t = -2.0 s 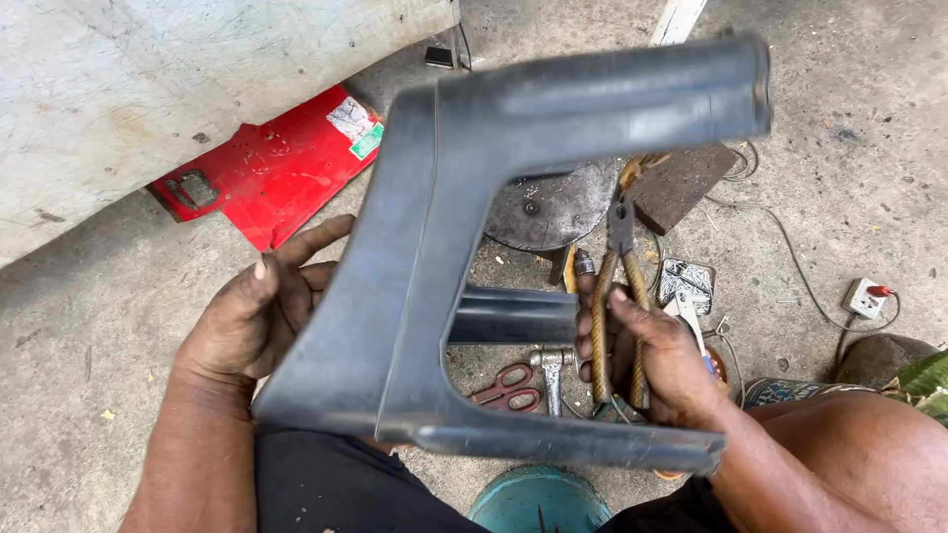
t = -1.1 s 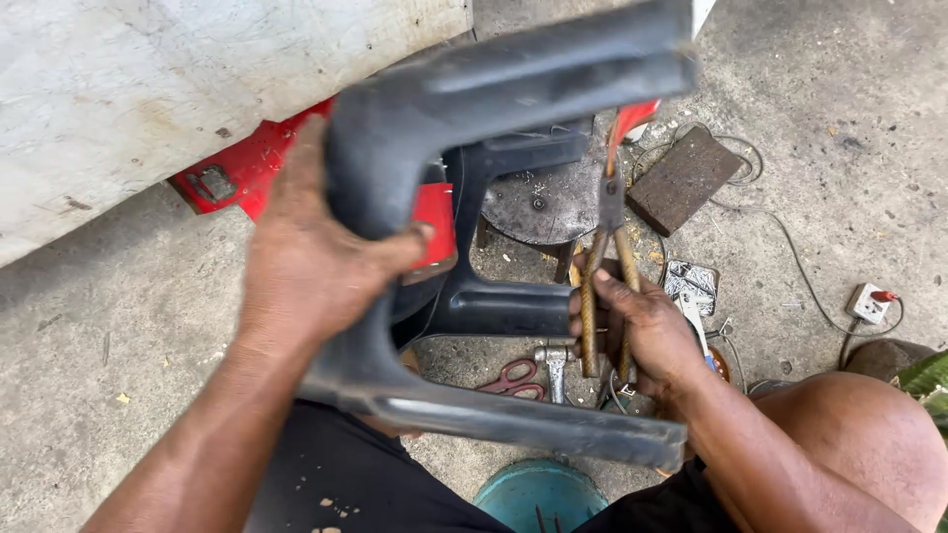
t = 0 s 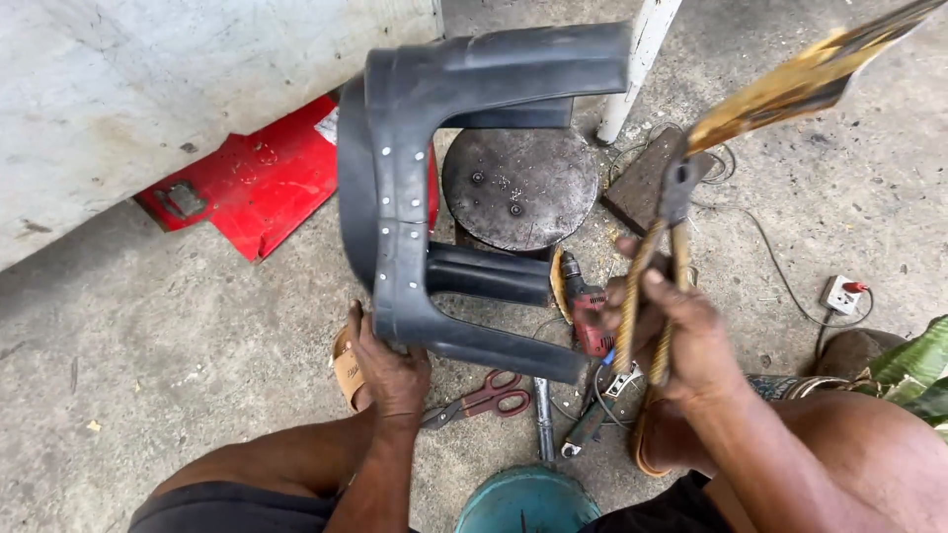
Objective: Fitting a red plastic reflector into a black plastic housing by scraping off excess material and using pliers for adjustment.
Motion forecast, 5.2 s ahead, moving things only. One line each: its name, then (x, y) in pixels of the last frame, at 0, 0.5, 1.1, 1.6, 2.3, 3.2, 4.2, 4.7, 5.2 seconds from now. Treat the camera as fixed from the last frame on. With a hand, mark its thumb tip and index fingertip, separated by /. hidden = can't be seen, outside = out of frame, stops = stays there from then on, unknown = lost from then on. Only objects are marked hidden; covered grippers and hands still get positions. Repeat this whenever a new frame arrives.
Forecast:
black plastic stool: (437, 207) (383, 297) (390, 302) (380, 294) (448, 337) (458, 387) (661, 421) (707, 129) (483, 167)
yellow-handled pliers: (664, 244) (574, 311) (578, 310) (595, 400) (562, 269) (659, 208) hidden hidden (937, 338)
curved red piece with rusty edge: (800, 81) (578, 166) (532, 219) (571, 273) (643, 112) (720, 65) hidden hidden hidden
left hand: (414, 332)/(372, 310) (356, 373)/(363, 384) (313, 367)/(357, 356) (345, 344)/(372, 302) (423, 401)/(455, 361) (479, 356)/(444, 365) (690, 351)/(650, 367) (673, 41)/outside (557, 263)/(563, 255)
right hand: (646, 277)/(618, 247) (563, 340)/(547, 315) (568, 342)/(566, 331) (591, 427)/(564, 399) (545, 350)/(532, 295) (621, 271)/(616, 229) unknown

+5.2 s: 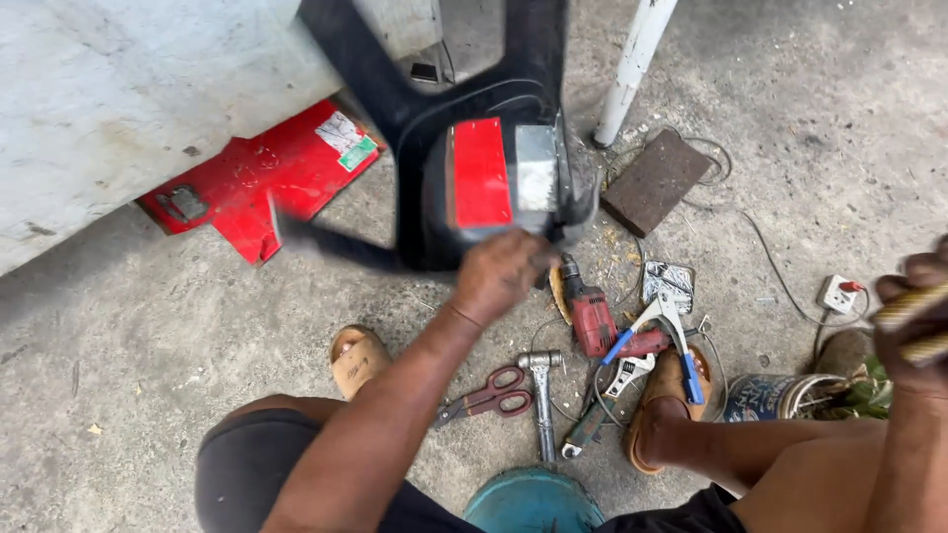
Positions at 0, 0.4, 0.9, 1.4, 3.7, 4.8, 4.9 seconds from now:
black plastic stool: (474, 163) (475, 227) (471, 230) (483, 277) (354, 161) (393, 202) (398, 216)
yellow-handled pliers: (915, 323) (768, 233) (689, 223) (710, 259) (614, 307) hidden hidden
curved red piece with rusty edge: hidden (827, 81) (627, 103) (703, 132) (567, 239) hidden hidden
left hand: (548, 257)/(553, 248) (586, 293)/(606, 280) (498, 253)/(497, 249) (449, 320)/(452, 323) (261, 178)/(239, 196) (291, 334)/(269, 347) (292, 339)/(273, 352)
right hand: outside/(940, 274) (710, 274)/(717, 249) (653, 274)/(673, 252) (687, 300)/(690, 288) (598, 343)/(605, 344) (604, 353)/(600, 341) (608, 356)/(601, 343)

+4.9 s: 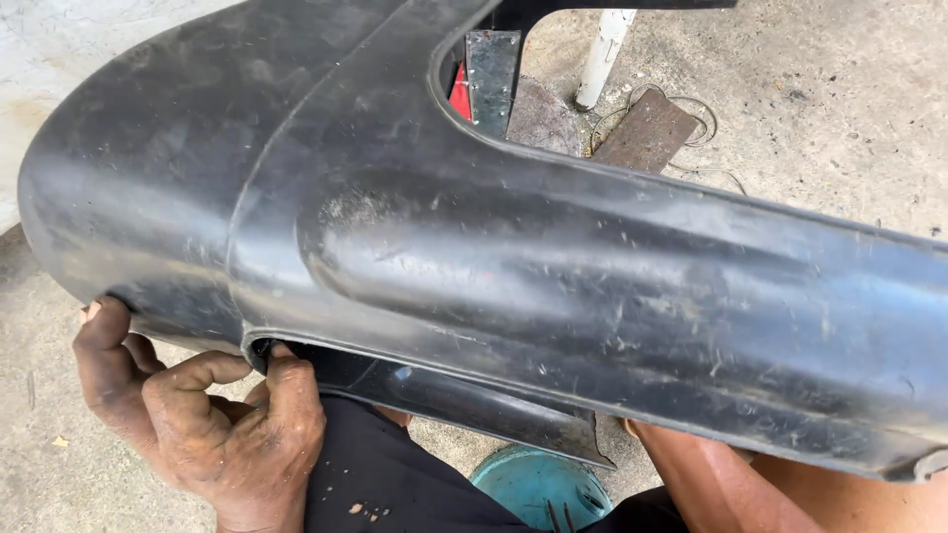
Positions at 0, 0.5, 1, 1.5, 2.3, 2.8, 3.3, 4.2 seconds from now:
black plastic stool: (378, 207) (370, 206) (379, 210) (378, 178) (331, 170) (329, 170) (342, 165) (305, 195)
yellow-handled pliers: hidden (592, 380) (577, 379) (560, 362) stops
curved red piece with rusty edge: hidden hidden hidden hidden (509, 230) (507, 229) (513, 225) (527, 218)
left hand: (268, 356)/(247, 374) (240, 305)/(237, 341) (244, 295)/(240, 331) (251, 273)/(243, 307) (124, 197)/(110, 235) (133, 190)/(114, 231) (165, 214)/(140, 250) (142, 236)/(118, 260)
right hand: (606, 335)/(598, 321) (595, 349)/(583, 346) (585, 393)/(572, 383) (576, 340)/(578, 347) (570, 230)/(583, 240) (592, 245)/(588, 230) (580, 253)/(579, 244) (573, 237)/(593, 233)

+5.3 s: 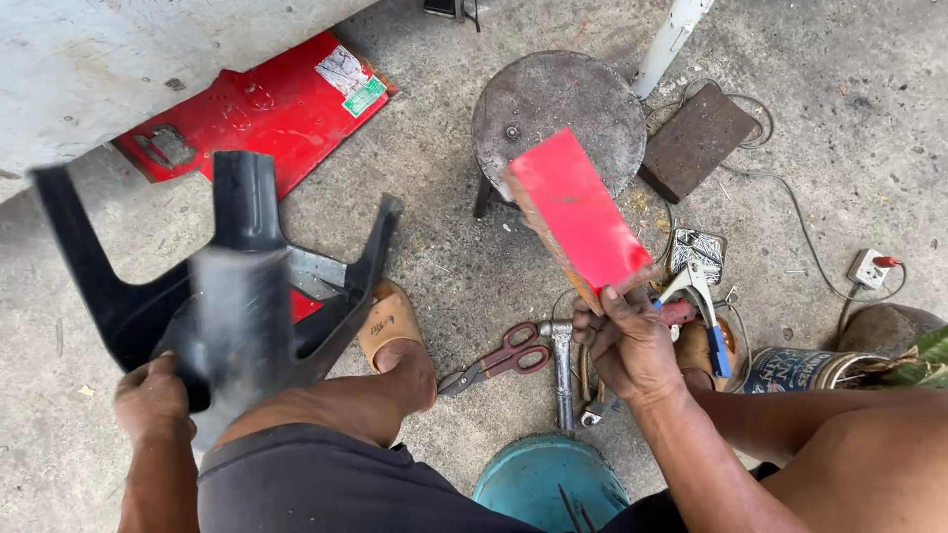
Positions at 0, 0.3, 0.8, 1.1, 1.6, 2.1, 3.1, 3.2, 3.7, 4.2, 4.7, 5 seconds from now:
black plastic stool: (237, 303) (252, 323) stops
yellow-handled pliers: (591, 378) (591, 378) (591, 378) (591, 378) (591, 378) (591, 378) (591, 378) (591, 378) (591, 378) (591, 378) (591, 378) (595, 340)
curved red piece with rusty edge: (578, 215) (565, 217) (502, 209) (490, 196) (512, 185) (486, 174) (547, 246) (553, 267) (552, 177) (476, 157) (441, 148) (391, 127)
left hand: (164, 368)/(162, 361) (166, 406)/(156, 395) (484, 201)/(489, 192) (465, 185)/(472, 167) (487, 179)/(493, 162) (470, 168)/(470, 137) (515, 227)/(535, 206) (517, 244)/(535, 217) (454, 142)/(454, 168) (471, 142)/(467, 143) (425, 140)/(417, 143) (393, 142)/(391, 140)
right hand: (605, 292)/(602, 283) (589, 293)/(595, 271) (522, 320)/(519, 301) (558, 403)/(580, 382) (558, 407)/(561, 406) (527, 374)/(532, 387) (627, 208)/(590, 215) (629, 234)/(604, 244) (587, 193)/(593, 191) (550, 299)/(535, 289) (536, 371)/(529, 343) (577, 359)/(605, 347)

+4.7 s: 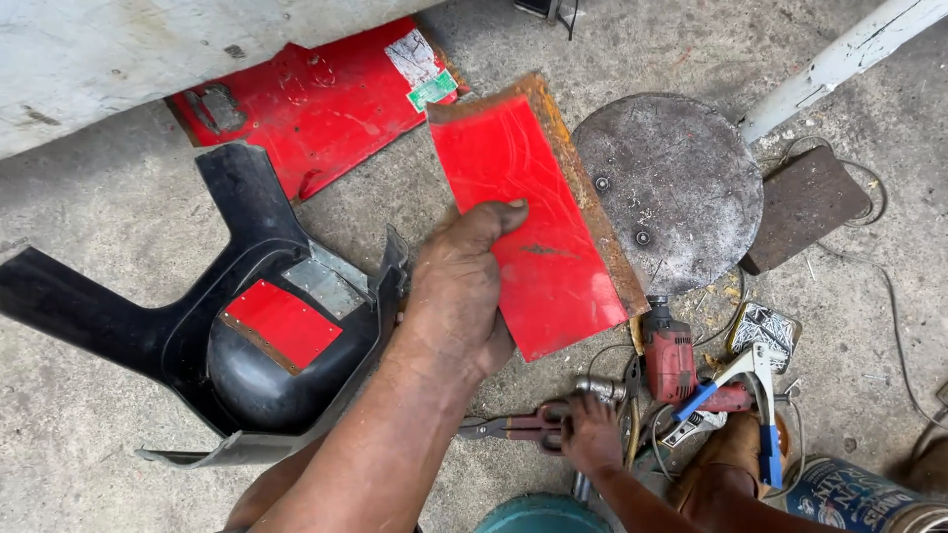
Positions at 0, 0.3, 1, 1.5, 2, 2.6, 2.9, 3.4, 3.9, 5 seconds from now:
yellow-handled pliers: (633, 415) (634, 413) outside hidden hidden hidden outside outside hidden outside
curved red piece with rusty edge: (536, 222) (483, 191) (584, 186) (580, 155) (600, 166) (609, 197) (613, 193) (609, 201) (621, 208) (687, 298)
left hand: (519, 210)/(507, 208) (483, 212)/(480, 205) (572, 186)/(570, 176) (581, 155)/(528, 126) (597, 178)/(581, 129) (607, 235)/(709, 234) (619, 224)/(699, 228) (602, 222)/(681, 216) (621, 236)/(701, 236) (651, 349)/(653, 328)
right hand: (559, 426)/(558, 394) (606, 422)/(638, 414) (741, 464)/(737, 439) (650, 497)/(627, 440) (631, 456)/(616, 436) (620, 472)/(602, 414) (609, 446)/(601, 423) (664, 464)/(638, 397) (648, 470)/(624, 428) (708, 502)/(700, 392)

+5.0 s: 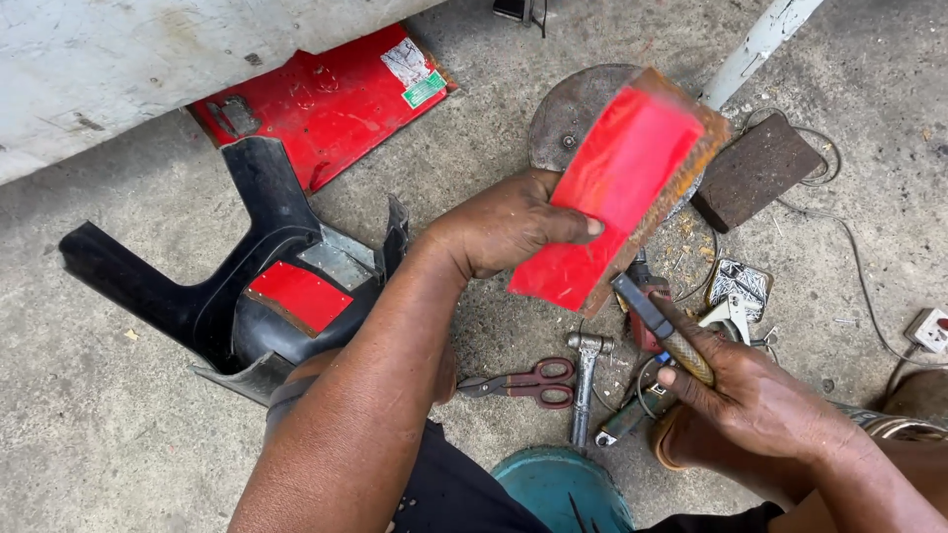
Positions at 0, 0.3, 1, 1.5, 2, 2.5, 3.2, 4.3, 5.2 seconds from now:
yellow-handled pliers: (670, 338) (660, 345) (644, 335) (659, 325) (677, 282) (666, 272) (685, 252) (708, 235) (688, 247)
curved red piece with rusty edge: (622, 192) (643, 229) (645, 225) (644, 233) (662, 168) (656, 171) (647, 173) (617, 163) (607, 204)
left hand: (596, 233)/(602, 226) (614, 258)/(609, 255) (606, 268)/(604, 217) (608, 262)/(617, 227) (626, 212)/(633, 171) (622, 218)/(616, 159) (626, 192)/(612, 154) (591, 180)/(586, 147) (609, 211)/(612, 193)
right hand: (664, 376)/(655, 293) (658, 381)/(645, 297) (643, 359)/(645, 314) (655, 350)/(651, 285) (675, 309)/(679, 262) (669, 303)/(679, 280) (680, 270)/(695, 266) (702, 256)/(701, 201) (685, 262)/(703, 239)

